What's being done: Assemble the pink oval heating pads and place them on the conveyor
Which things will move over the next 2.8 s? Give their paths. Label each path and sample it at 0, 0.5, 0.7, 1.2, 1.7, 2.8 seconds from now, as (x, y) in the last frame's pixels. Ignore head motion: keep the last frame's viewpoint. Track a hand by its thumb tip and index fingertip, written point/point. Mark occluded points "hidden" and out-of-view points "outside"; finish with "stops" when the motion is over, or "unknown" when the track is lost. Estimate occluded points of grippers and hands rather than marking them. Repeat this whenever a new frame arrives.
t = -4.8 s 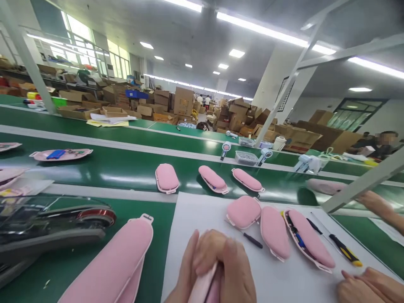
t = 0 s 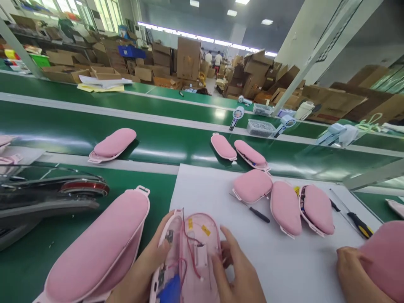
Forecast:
pink oval heating pad: (186, 261) (188, 271) (187, 271) (192, 271) (200, 269) (190, 261)
right hand: (217, 251)/(217, 227) (210, 272)/(199, 254) (213, 273)/(195, 255) (205, 284)/(186, 289) (189, 254)/(191, 268) (198, 253)/(198, 265)

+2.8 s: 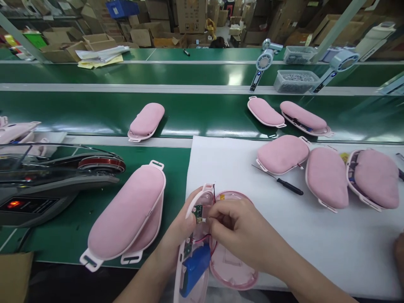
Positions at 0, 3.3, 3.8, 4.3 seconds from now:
left hand: (197, 215)/(210, 188) (191, 206)/(207, 191) (191, 209)/(204, 193) (187, 210)/(206, 195)
right hand: (218, 226)/(219, 238) (223, 226)/(228, 229) (221, 214)/(208, 225) (214, 230)/(215, 241)

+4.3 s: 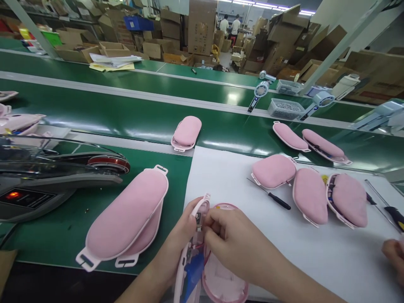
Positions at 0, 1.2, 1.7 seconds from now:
right hand: (214, 234)/(215, 243) (210, 234)/(210, 247) (234, 219)/(228, 230)

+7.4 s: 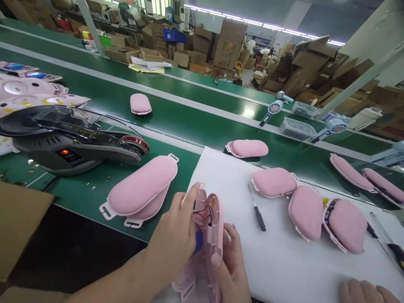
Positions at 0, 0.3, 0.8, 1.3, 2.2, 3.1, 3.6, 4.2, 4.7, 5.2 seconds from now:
pink oval heating pad: (202, 242) (195, 247) (193, 242) (190, 238) (185, 237) hidden hidden (186, 226) (211, 210) (222, 209)
left hand: (187, 213)/(199, 187) (185, 221)/(202, 213) (180, 218)/(188, 186) (180, 218)/(189, 187) (185, 197)/(189, 187) unknown
right hand: (217, 253)/(217, 226) (205, 256)/(205, 218) (206, 258)/(199, 218) (199, 245)/(193, 212) (194, 236)/(192, 211) unknown

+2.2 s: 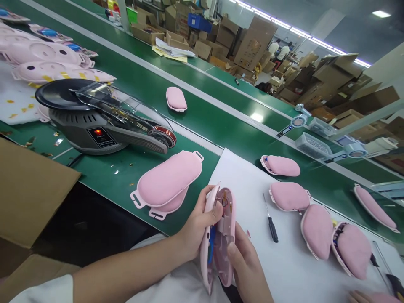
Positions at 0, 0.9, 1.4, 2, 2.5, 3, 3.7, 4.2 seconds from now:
pink oval heating pad: (218, 238) hidden hidden (250, 236) (246, 217) (249, 215) (246, 210) (240, 206)

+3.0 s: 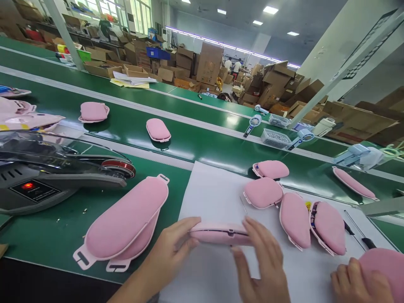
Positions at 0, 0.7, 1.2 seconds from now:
pink oval heating pad: (220, 233) (214, 228) (208, 226)
left hand: (198, 236)/(203, 220) (186, 226)/(193, 216) (221, 230)/(229, 227)
right hand: (233, 246)/(238, 222) (231, 229)/(230, 210) (238, 240)/(234, 223)

